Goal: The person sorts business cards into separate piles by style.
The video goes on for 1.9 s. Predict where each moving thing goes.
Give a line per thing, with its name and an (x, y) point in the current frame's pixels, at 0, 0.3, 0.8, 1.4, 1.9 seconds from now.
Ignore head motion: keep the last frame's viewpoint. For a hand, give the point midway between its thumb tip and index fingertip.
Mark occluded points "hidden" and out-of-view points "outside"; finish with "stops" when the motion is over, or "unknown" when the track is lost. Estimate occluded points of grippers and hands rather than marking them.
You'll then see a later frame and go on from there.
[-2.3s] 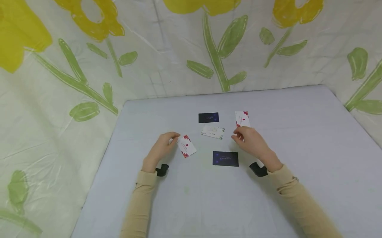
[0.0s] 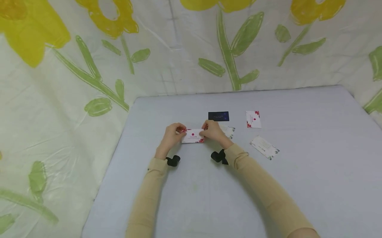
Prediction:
white business card with red flowers: (193, 136) (193, 136) (193, 137) (193, 137) (185, 135)
left hand: (183, 131) (183, 133) (184, 134) (186, 133) (222, 113)
right hand: (199, 132) (199, 132) (199, 132) (199, 133) (240, 109)

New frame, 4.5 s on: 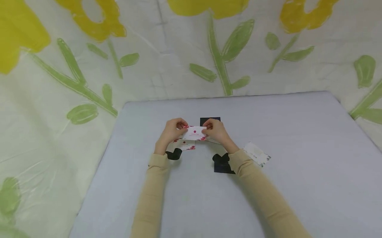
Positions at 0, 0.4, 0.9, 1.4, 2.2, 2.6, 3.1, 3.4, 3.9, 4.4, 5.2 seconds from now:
white business card with red flowers: (195, 134) (181, 141) (180, 143) (181, 143) stops
white business card with green leaves: (211, 140) (211, 140) (211, 140) (211, 140) (211, 140) (217, 134) (215, 134) (216, 137) (214, 141) (215, 142) (213, 145)
left hand: (185, 128) (175, 137) (173, 139) (174, 140) (202, 128) (209, 133) (208, 132) (207, 133) (205, 138) (205, 139) (244, 142)
right hand: (201, 129) (191, 136) (189, 138) (190, 139) (217, 128) (219, 137) (219, 134) (220, 134) (219, 138) (219, 140) (258, 148)

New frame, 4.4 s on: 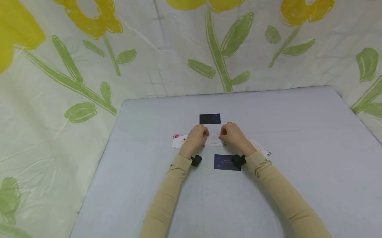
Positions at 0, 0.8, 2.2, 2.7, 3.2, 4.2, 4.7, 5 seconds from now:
white business card with green leaves: (261, 149) (257, 149) (242, 136) (217, 137) (213, 140) stops
left hand: (205, 136) (244, 138) (230, 129) (208, 131) (205, 134) (204, 137) (217, 153) (218, 160)
right hand: (219, 137) (258, 144) (249, 131) (226, 131) (221, 134) (221, 137) (230, 156) (232, 163)

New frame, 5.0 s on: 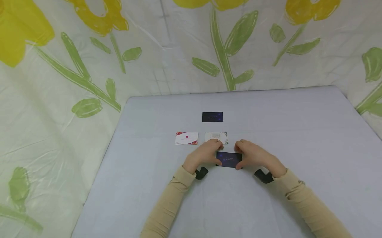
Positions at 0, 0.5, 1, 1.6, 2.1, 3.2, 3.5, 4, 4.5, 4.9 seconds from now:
dark navy business card: (229, 159) (230, 159) (242, 143) (249, 135) (249, 135) (242, 131) stops
dark navy business card: (213, 117) (213, 117) (213, 117) (213, 117) (213, 117) (213, 117) (213, 117) (213, 118) (221, 120) (240, 125)
left hand: (220, 157) (222, 157) (233, 139) (238, 132) (237, 132) (206, 113) (205, 114) (205, 116) (211, 115) (228, 120)
right hand: (234, 161) (236, 160) (249, 139) (254, 131) (253, 132) (224, 114) (216, 115) (216, 118) (226, 116) (246, 120)

